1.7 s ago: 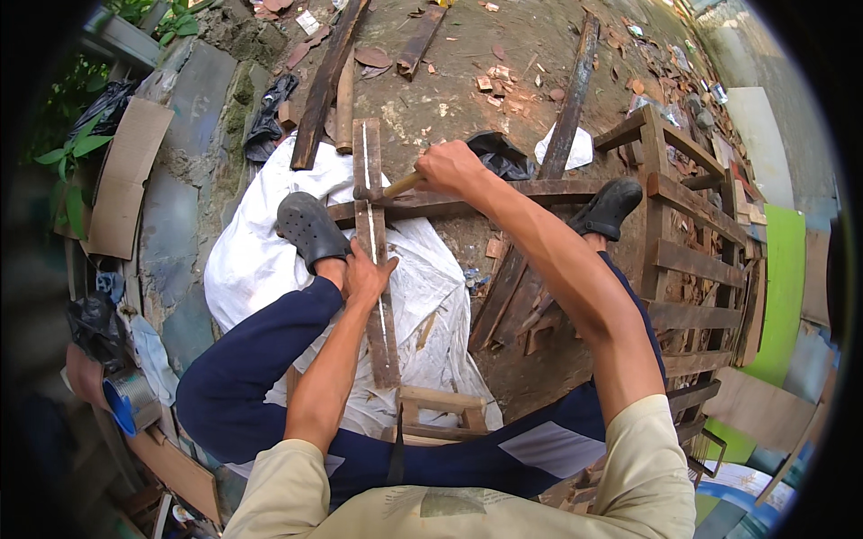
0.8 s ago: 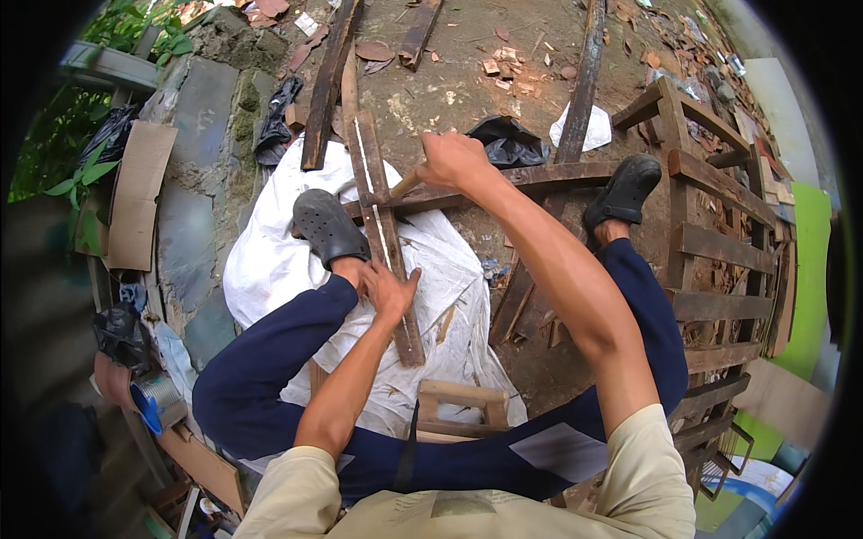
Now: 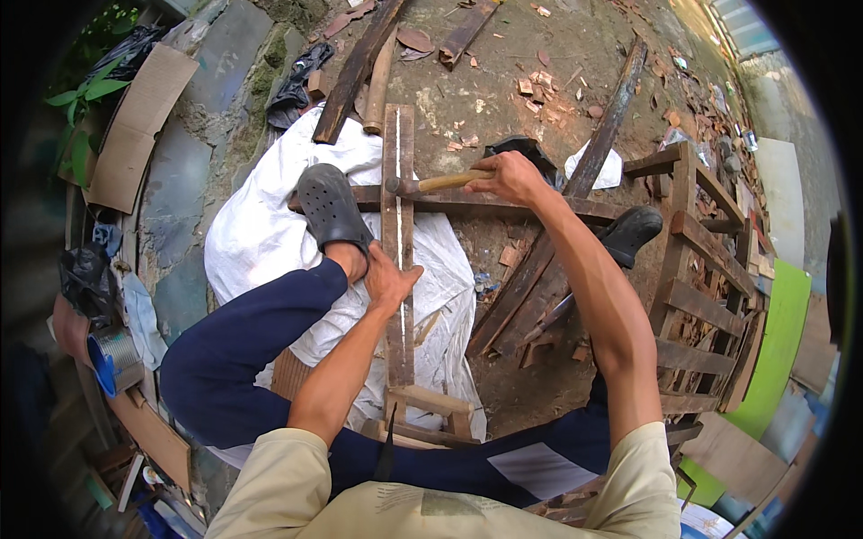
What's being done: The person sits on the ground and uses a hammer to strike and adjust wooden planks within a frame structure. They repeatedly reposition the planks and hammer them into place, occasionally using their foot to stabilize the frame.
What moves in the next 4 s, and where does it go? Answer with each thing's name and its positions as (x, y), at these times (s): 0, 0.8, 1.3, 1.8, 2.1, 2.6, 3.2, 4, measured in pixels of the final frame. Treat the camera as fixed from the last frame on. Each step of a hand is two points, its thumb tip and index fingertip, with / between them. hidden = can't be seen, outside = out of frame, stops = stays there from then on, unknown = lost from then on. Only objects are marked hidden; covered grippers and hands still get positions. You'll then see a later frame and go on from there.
claw hammer with wooden handle: (438, 182) (449, 182) (443, 182) (459, 176) (450, 172) (450, 170) (460, 175) (436, 167)
wooden plank with white stripe: (399, 248) (400, 244) (405, 249) (421, 246) (427, 245) (402, 248) stops
left hand: (420, 270)/(376, 244) (412, 274)/(380, 219) (420, 268)/(384, 215) (476, 193)/(463, 166) (483, 187)/(467, 173) (483, 184)/(465, 170) (491, 193)/(459, 177) (460, 180)/(447, 176)
right hand: (469, 191)/(478, 174) (478, 193)/(486, 176) (471, 197)/(480, 178) (486, 157)/(485, 164) (454, 262)/(475, 245) (385, 298)/(420, 286) (374, 295)/(411, 285) (397, 285)/(415, 294)

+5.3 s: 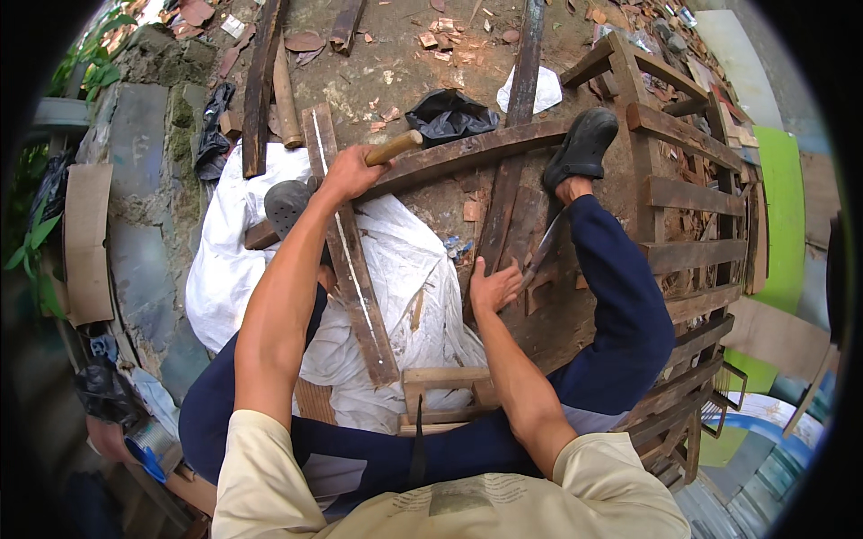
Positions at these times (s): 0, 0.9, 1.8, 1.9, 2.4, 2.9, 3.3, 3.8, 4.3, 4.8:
claw hammer with wooden handle: (367, 160) (375, 160) (354, 163) (352, 161) (336, 165) (370, 150) (384, 189) (359, 186) (352, 190) (345, 188)
short wide brown board: (522, 243) (485, 203) (513, 188) (468, 178) (410, 169) (472, 206) (482, 207) (433, 214) (487, 208) (534, 208)
left hand: (391, 165)/(381, 159) (388, 167)/(381, 163) (370, 172)/(367, 165) (368, 172)/(366, 164) (361, 173)/(361, 165) (380, 163)/(378, 153) (388, 200)/(389, 190) (371, 197)/(374, 191) (367, 204)/(369, 197) (365, 202)/(365, 196)
right hand: (476, 261)/(508, 264) (483, 219)/(469, 224) (479, 201)/(455, 206) (431, 227)/(417, 225) (404, 246)/(402, 229) (479, 214)/(467, 222) (485, 235)/(484, 234) (431, 263)/(429, 257) (459, 258)/(455, 248) (496, 227)/(472, 228)

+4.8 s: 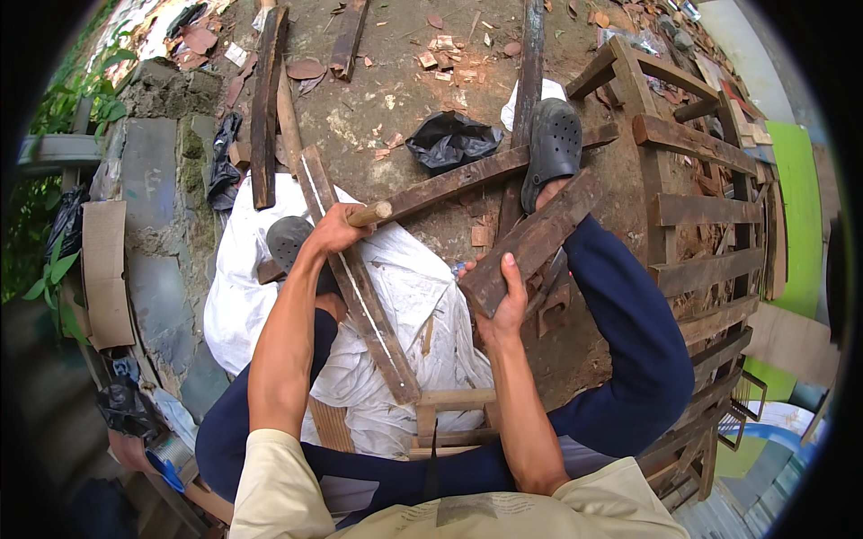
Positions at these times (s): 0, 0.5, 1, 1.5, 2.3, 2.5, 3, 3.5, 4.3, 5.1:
claw hammer with wooden handle: (351, 220) (345, 222) (351, 223) (364, 220) (375, 222) (394, 227) (408, 261) (411, 263) (432, 272) (411, 268)
wooden plank with white stripe: (351, 278) (351, 278) (351, 278) (352, 295) (358, 280) (360, 278) (363, 288) (363, 296) (369, 295) (342, 301)
long dark wooden beam: (434, 190) (434, 190) (434, 190) (434, 190) (434, 190) (434, 190) (427, 192) (429, 202) (442, 212) (426, 209)
short wide brown board: (530, 243) (420, 242) (479, 252) (463, 304) stops
left hand: (370, 233)/(371, 226) (365, 237)/(368, 228) (373, 233)/(366, 226) (352, 277)/(337, 250) (405, 322)/(381, 304) (410, 327)/(380, 305) (409, 338)/(385, 315) (396, 339)/(370, 314) (389, 285)/(341, 258) (373, 297)/(312, 274)
right hand: (496, 259)/(473, 259) (419, 282)/(417, 276) (443, 297)/(455, 285) (462, 313)/(493, 299) (409, 215)/(420, 215) (421, 248)/(430, 244) (390, 275)/(404, 280) (396, 286)/(402, 290) (427, 302)/(435, 304) (397, 300)/(417, 288)

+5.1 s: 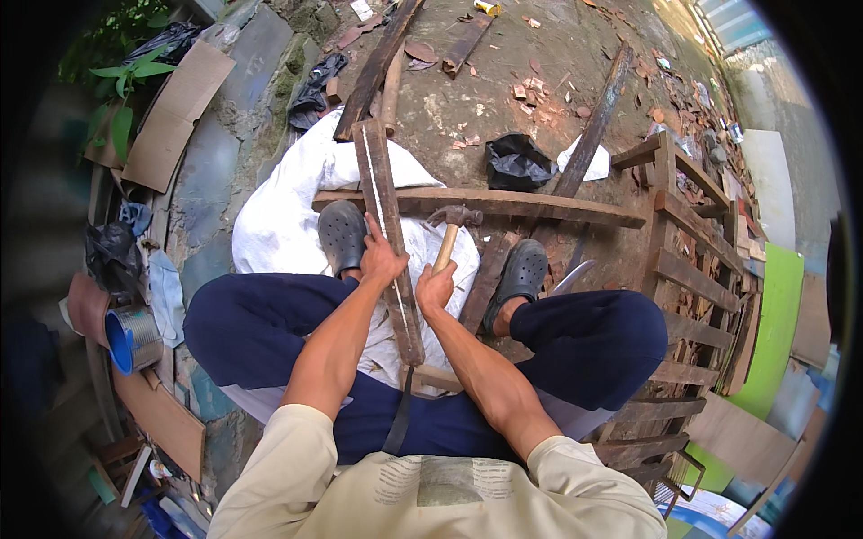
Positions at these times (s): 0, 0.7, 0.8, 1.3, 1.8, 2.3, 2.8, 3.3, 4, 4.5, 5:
claw hammer with wooden handle: (448, 244) (470, 200) (476, 215) (488, 235) (461, 227) (472, 229) (459, 225) (382, 236) (436, 206) (396, 234) (409, 233)
left hand: (407, 255)/(363, 213) (405, 246)/(378, 210) (410, 237)/(378, 194) (412, 259)/(381, 200) (412, 262)/(382, 202) (410, 265)/(379, 204) (408, 261)/(377, 200) (409, 251)/(381, 197) (415, 260)/(385, 199) (411, 254)/(390, 198) (415, 251)/(392, 193)
right hand: (427, 266)/(447, 263) (454, 208)/(459, 210) (459, 227)/(462, 225) (476, 240)/(477, 244) (438, 240)/(447, 242) (451, 243)/(451, 246) (439, 229)/(444, 240) (391, 258)/(391, 229) (439, 231)/(444, 206) (403, 260)/(404, 235) (420, 257)/(422, 230)

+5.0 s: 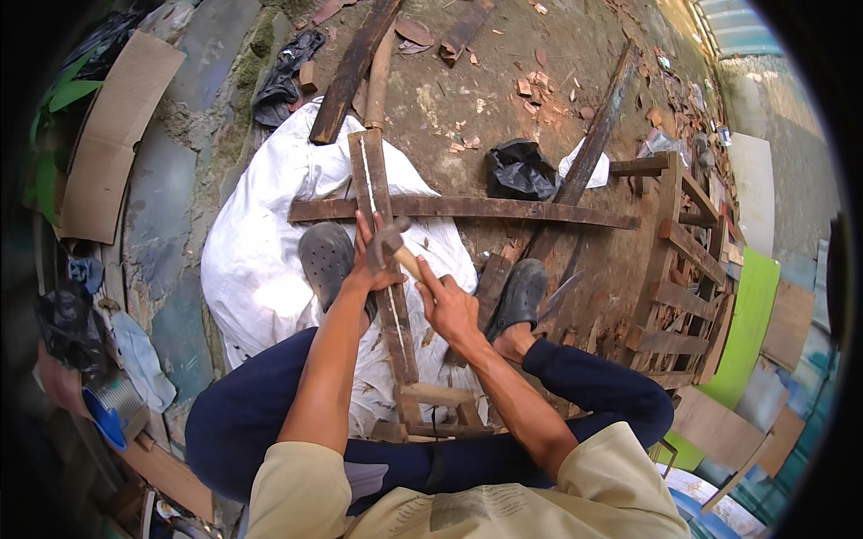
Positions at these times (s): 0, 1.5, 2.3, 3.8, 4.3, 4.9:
claw hammer with wooden handle: (406, 260) (401, 251) (473, 240) (487, 241) (470, 207) (504, 146)
right hand: (420, 288)/(421, 258) (419, 278)/(418, 248) (472, 249)/(463, 251) (480, 250)/(486, 241) (479, 212)/(475, 193) (504, 163)/(510, 144)

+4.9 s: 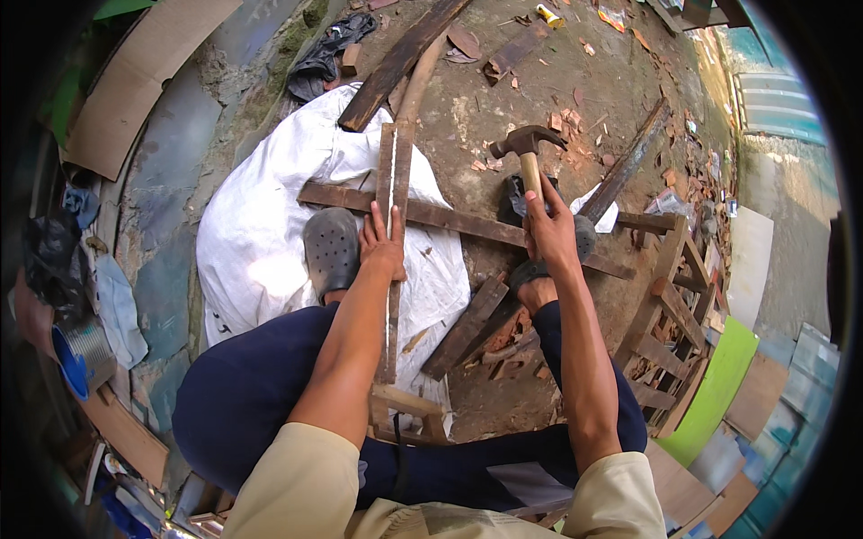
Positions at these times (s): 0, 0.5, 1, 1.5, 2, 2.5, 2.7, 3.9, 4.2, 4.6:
claw hammer with wooden handle: (531, 177) (510, 191) (487, 287) (459, 318) (459, 291) (501, 226) (504, 236) (442, 248) (427, 257) (447, 264)
right hand: (528, 193)/(536, 176) (502, 217)/(516, 192) (489, 306)/(498, 299) (474, 320)/(476, 301) (473, 290)/(487, 275) (496, 239)/(510, 248) (504, 250)/(516, 250) (441, 266)/(456, 273) (431, 272)/(446, 276) (448, 281)/(457, 286)

